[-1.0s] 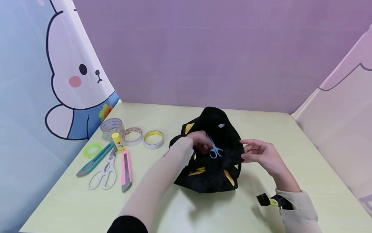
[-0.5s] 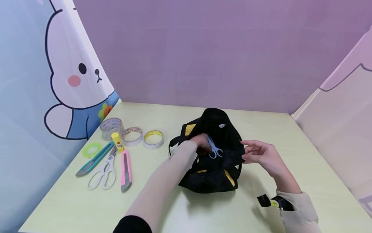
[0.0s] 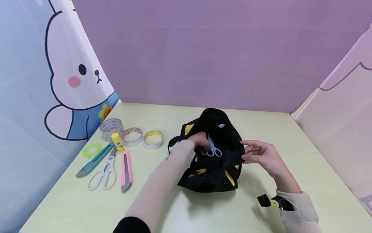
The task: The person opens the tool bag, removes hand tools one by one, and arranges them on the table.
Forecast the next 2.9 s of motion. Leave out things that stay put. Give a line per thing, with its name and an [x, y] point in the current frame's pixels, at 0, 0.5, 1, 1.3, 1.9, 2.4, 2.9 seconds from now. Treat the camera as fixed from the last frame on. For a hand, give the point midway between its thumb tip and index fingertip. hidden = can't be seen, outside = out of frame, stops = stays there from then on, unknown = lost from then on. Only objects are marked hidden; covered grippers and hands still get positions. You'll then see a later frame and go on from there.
small light blue scissors: [213, 147] [215, 143] [215, 136] [211, 133] [189, 133] [166, 141] [151, 155]
left hand: [207, 150] [209, 146] [208, 139] [204, 136] [181, 137] [157, 146] [143, 160]

